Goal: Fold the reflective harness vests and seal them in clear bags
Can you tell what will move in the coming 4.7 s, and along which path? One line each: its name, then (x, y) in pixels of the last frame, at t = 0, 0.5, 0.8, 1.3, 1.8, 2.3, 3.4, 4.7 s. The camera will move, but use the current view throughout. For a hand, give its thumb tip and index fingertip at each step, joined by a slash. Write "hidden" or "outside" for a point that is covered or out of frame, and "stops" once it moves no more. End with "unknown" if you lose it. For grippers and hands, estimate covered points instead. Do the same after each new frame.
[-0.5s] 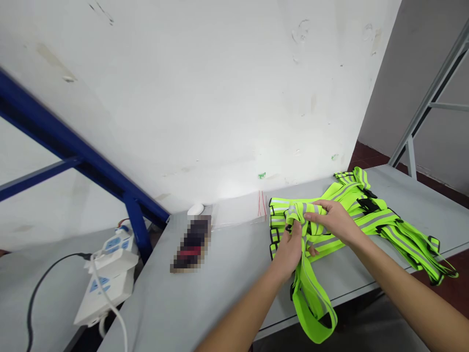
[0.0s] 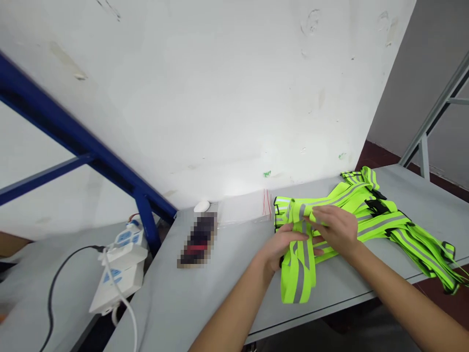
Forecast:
neon reflective harness vest: (300, 242) (291, 244) (301, 241) (298, 224) (296, 217) (300, 209) (288, 221) (336, 244)
left hand: (315, 237)/(316, 222) (298, 240)/(310, 221) (303, 219)/(313, 223) (299, 231)/(297, 219) unknown
right hand: (309, 221)/(310, 221) (303, 226)/(302, 220) (306, 226)/(308, 220) (311, 219)/(297, 206) (309, 219)/(300, 200) (305, 210)/(307, 205) (307, 223)/(280, 216) (356, 251)/(333, 242)

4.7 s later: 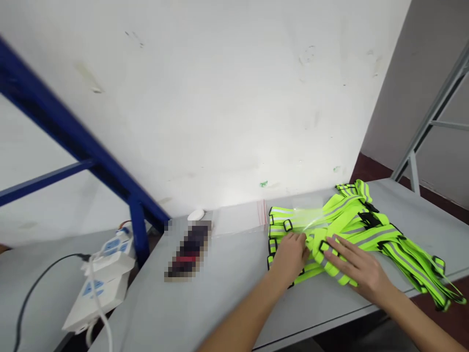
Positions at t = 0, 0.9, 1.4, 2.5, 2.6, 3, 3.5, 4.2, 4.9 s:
neon reflective harness vest: (330, 256) (326, 251) (326, 250) (318, 245) (314, 247) (301, 235) (300, 233) (306, 236) (304, 234)
clear zip bag: (306, 223) (299, 203) (322, 201) (299, 219) (296, 220) (292, 225) (298, 231) (307, 239) (307, 236)
left hand: (304, 250)/(309, 249) (305, 237)/(311, 238) (299, 230)/(305, 217) (293, 224)/(310, 227) (290, 221)/(310, 223) (305, 230)/(314, 230) (306, 234)/(313, 235) (317, 248)/(330, 263) (314, 260)/(325, 248)
right hand: (349, 264)/(326, 254) (345, 261)/(316, 242) (335, 262)/(320, 239) (335, 262)/(313, 237) (334, 265)/(309, 241) (317, 251)/(302, 233) (314, 253)/(303, 239) (327, 249)/(315, 234) (334, 261)/(332, 263)

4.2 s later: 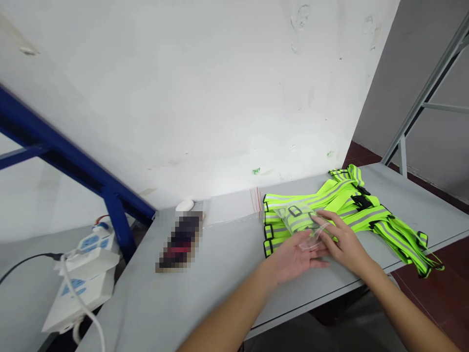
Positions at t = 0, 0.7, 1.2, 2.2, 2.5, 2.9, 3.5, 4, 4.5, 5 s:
neon reflective harness vest: (300, 220) (299, 219) (299, 220) (301, 218) (307, 215) (300, 213) (290, 234) (282, 237) (287, 238) (289, 241)
clear zip bag: (302, 223) (301, 221) (301, 223) (303, 222) (309, 217) (300, 213) (290, 227) (282, 231) (287, 234) (288, 236)
left hand: (313, 231)/(325, 245) (309, 242)/(319, 231) (305, 235)/(309, 236) (297, 240)/(300, 245) (307, 233)/(314, 238) (281, 215)/(284, 217) (269, 189)/(259, 189) (264, 205)/(257, 207) (266, 213)/(262, 213) (279, 213)/(278, 215)
right hand: (321, 232)/(310, 218) (328, 242)/(326, 245) (325, 249)/(322, 251) (324, 258)/(324, 247) (337, 242)/(333, 242) (319, 207)/(317, 208) (297, 184)/(298, 192) (299, 192)/(296, 201) (296, 201)/(296, 205) (293, 204)/(293, 206)

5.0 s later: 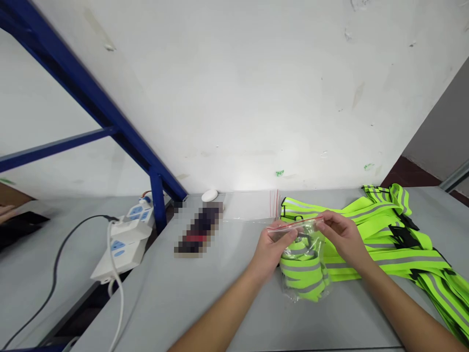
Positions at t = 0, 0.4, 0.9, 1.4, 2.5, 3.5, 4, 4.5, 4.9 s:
neon reflective harness vest: (304, 269) (305, 272) (306, 272) (310, 274) (311, 278) (313, 268) (313, 235) (316, 225) (319, 232)
clear zip bag: (304, 262) (305, 263) (306, 264) (310, 267) (311, 271) (313, 262) (315, 233) (317, 227) (320, 233)
left hand: (298, 231)/(296, 231) (300, 233)/(295, 227) (298, 230)/(292, 233) (304, 236)/(298, 230) (306, 239)/(303, 243) (291, 229)/(291, 237) (310, 245)/(311, 214) (321, 227)/(317, 210) (323, 233)/(318, 212)
right hand: (317, 224)/(316, 225) (315, 225)/(316, 230) (317, 226)/(320, 233) (316, 231)/(321, 240) (310, 239)/(312, 241) (316, 230)/(320, 235) (335, 206)/(329, 206) (319, 224)/(314, 207) (316, 227)/(315, 209)

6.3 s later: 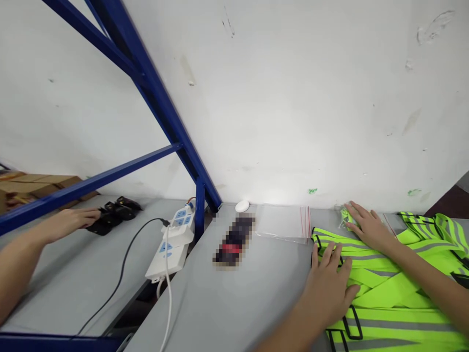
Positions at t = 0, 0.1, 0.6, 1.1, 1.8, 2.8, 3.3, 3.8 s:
left hand: (362, 289)/(355, 258) (361, 291)/(353, 257) (361, 285)/(353, 253) (344, 268)/(348, 262) (366, 260)/(362, 250) outside outside (465, 255)/outside
right hand: (347, 224)/(345, 207) (347, 226)/(343, 209) (346, 227)/(339, 210) (414, 315)/(412, 291) outside outside outside outside

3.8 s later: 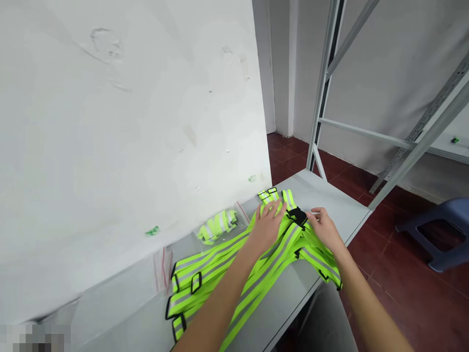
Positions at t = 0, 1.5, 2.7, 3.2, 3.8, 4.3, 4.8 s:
neon reflective harness vest: (277, 246) (279, 243) (275, 240) (261, 261) (259, 269) (255, 270) (264, 265)
left hand: (278, 221)/(289, 206) (288, 184)/(283, 182) (291, 171)/(287, 170) (302, 248)/(310, 243) (297, 263)/(309, 252) (309, 274)/(312, 255) (282, 274)/(318, 259)
right hand: (308, 214)/(311, 212) (338, 255)/(336, 253) (289, 212)/(292, 207) (288, 225)/(287, 221) (287, 218)/(277, 226) (279, 247)/(284, 243) (286, 227)/(284, 223)

